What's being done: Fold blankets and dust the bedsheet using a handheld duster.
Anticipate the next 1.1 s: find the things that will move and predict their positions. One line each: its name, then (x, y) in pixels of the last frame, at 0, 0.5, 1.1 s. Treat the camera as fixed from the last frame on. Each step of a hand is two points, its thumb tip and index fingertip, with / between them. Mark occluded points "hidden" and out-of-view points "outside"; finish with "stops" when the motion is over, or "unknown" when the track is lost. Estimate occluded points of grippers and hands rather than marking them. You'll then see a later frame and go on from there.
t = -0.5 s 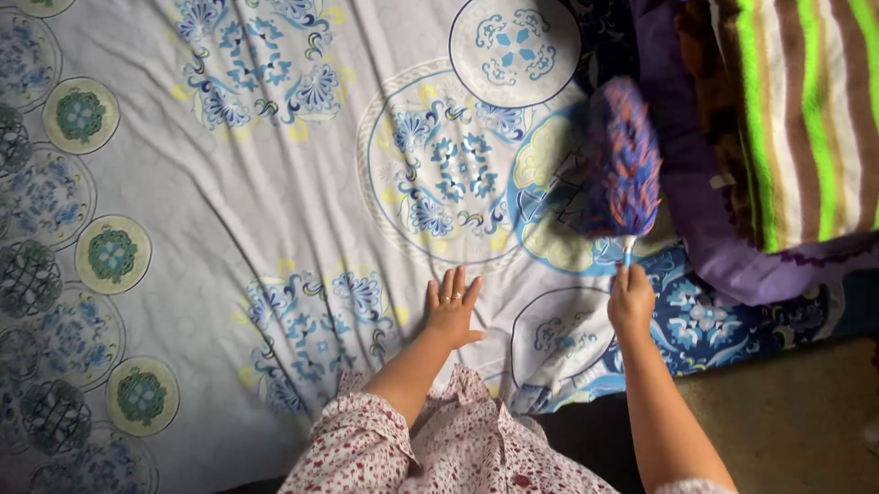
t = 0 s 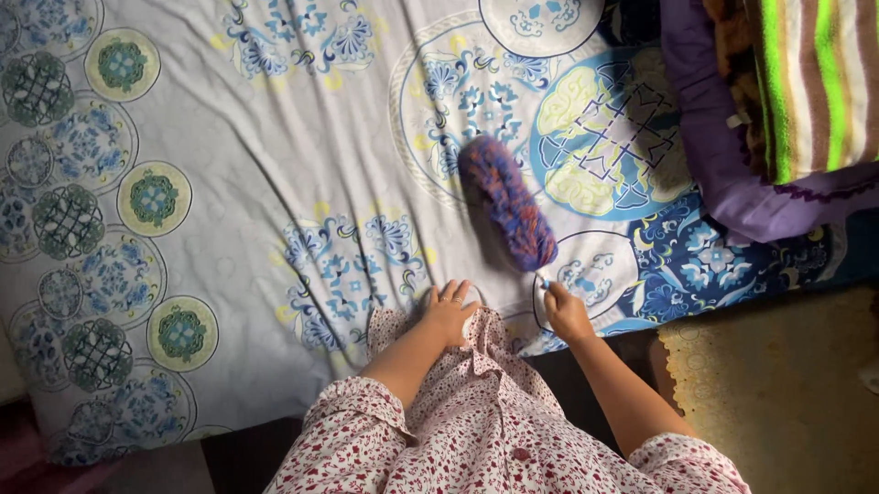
purple fluffy handheld duster: (510, 209) (490, 190) (451, 226)
left hand: (462, 346)/(478, 303) (417, 374)/(414, 339) (391, 394)/(383, 361)
right hand: (547, 293)/(546, 286) (515, 268)/(519, 270) (485, 305)/(490, 299)

